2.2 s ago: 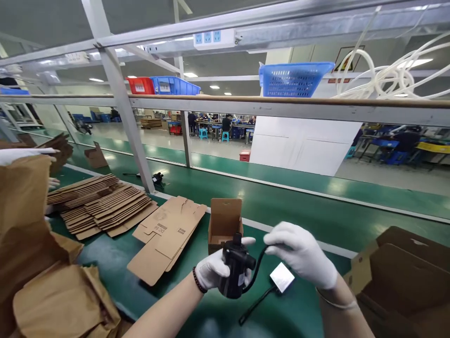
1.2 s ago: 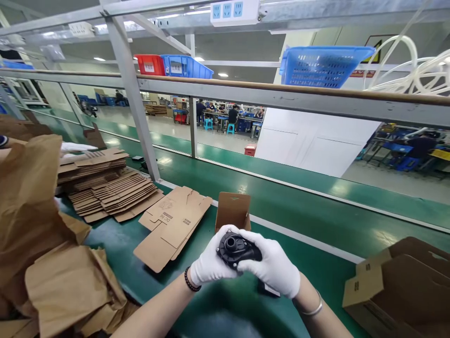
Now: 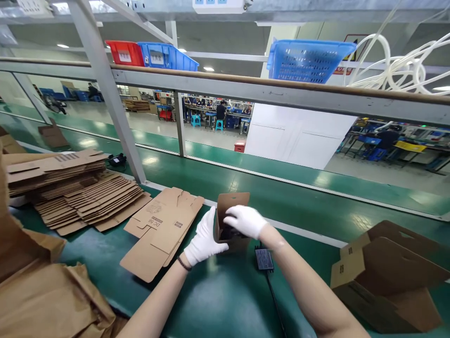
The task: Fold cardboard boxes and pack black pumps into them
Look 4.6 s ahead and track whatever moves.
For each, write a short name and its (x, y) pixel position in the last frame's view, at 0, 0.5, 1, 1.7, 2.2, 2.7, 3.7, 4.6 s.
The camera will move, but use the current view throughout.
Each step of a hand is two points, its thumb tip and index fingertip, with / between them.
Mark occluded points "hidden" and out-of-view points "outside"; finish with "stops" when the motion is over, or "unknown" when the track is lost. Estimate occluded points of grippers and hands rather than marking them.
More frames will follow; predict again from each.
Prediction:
black pump with cable: (229, 232) (238, 232) (241, 228) (232, 225) (227, 227) (257, 198) hidden (241, 179)
brown cardboard box: (233, 225) (234, 219) (236, 225) (238, 220) (238, 223) (262, 193) (230, 162) (230, 162)
brown cardboard box: (163, 230) (163, 230) (163, 230) (163, 230) (163, 230) (165, 226) (262, 237) (267, 240)
left hand: (226, 241)/(219, 205) (231, 246)/(230, 238) (234, 244)/(230, 238) (227, 225)/(225, 226) (212, 204)/(209, 199) (174, 197)/(163, 190) (238, 205)/(247, 198) (237, 204)/(230, 208)
right hand: (230, 221)/(233, 220) (276, 234)/(277, 233) (242, 221)/(245, 217) (233, 218)/(231, 218) (237, 228)/(233, 224) (263, 203)/(259, 201) (266, 204)/(262, 198) unknown

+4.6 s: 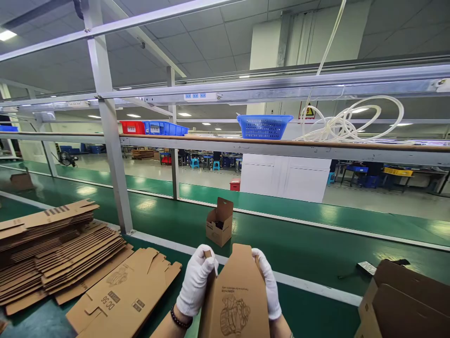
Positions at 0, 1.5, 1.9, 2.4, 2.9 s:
brown cardboard box: (234, 299) (234, 280) (210, 251) (204, 266) (186, 254)
left hand: (214, 255)/(210, 260) (231, 311)/(232, 265) (181, 246)/(183, 238) (174, 258)/(174, 245) (157, 256)/(160, 244)

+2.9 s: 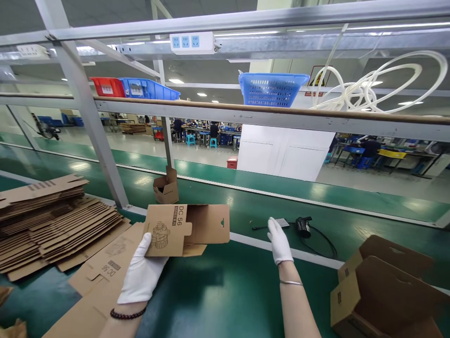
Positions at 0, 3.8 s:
brown cardboard box: (181, 230) (205, 247)
left hand: (151, 232)/(153, 221) (230, 286)/(225, 272)
right hand: (270, 221)/(265, 215) (262, 253)/(238, 265)

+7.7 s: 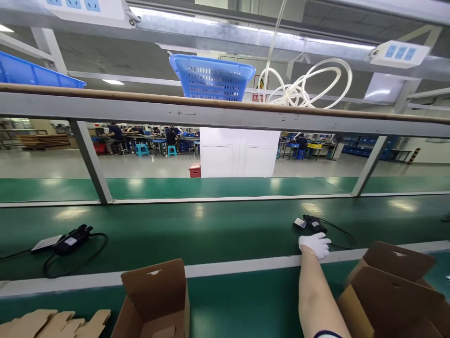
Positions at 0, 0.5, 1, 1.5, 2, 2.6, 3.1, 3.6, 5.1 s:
brown cardboard box: (155, 305) (155, 305) (155, 305) (155, 305) (155, 305) (155, 305) (174, 321) (173, 316) (183, 308)
black pump with cable: (316, 225) (316, 225) (289, 233) hidden hidden hidden outside outside outside

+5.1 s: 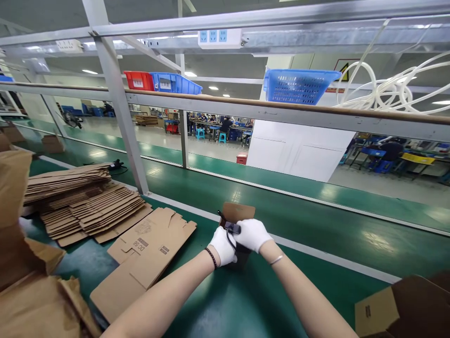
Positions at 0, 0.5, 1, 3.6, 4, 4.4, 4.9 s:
brown cardboard box: (237, 237) (234, 237) (235, 240) (221, 190) stops
brown cardboard box: (144, 258) (144, 258) (144, 258) (289, 229) (287, 248) (262, 253) (247, 229)
left hand: (236, 259)/(236, 244) (225, 236)/(225, 240) (219, 226)/(223, 222) unknown
right hand: (235, 232)/(239, 233) (235, 235)/(236, 236) (235, 239)/(233, 240) (271, 255)/(255, 231) (276, 251)/(267, 244) (271, 251)/(262, 255) (289, 236)/(277, 221)

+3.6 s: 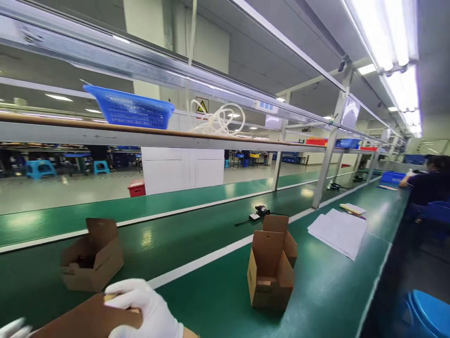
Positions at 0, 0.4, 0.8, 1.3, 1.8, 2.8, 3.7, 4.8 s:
brown cardboard box: (88, 321) outside outside outside outside outside outside (89, 336)
right hand: outside/(92, 331) outside outside (153, 291)/(144, 274) (126, 308)/(129, 286) (118, 322)/(124, 311) (107, 326)/(110, 319) (122, 325)/(123, 315)

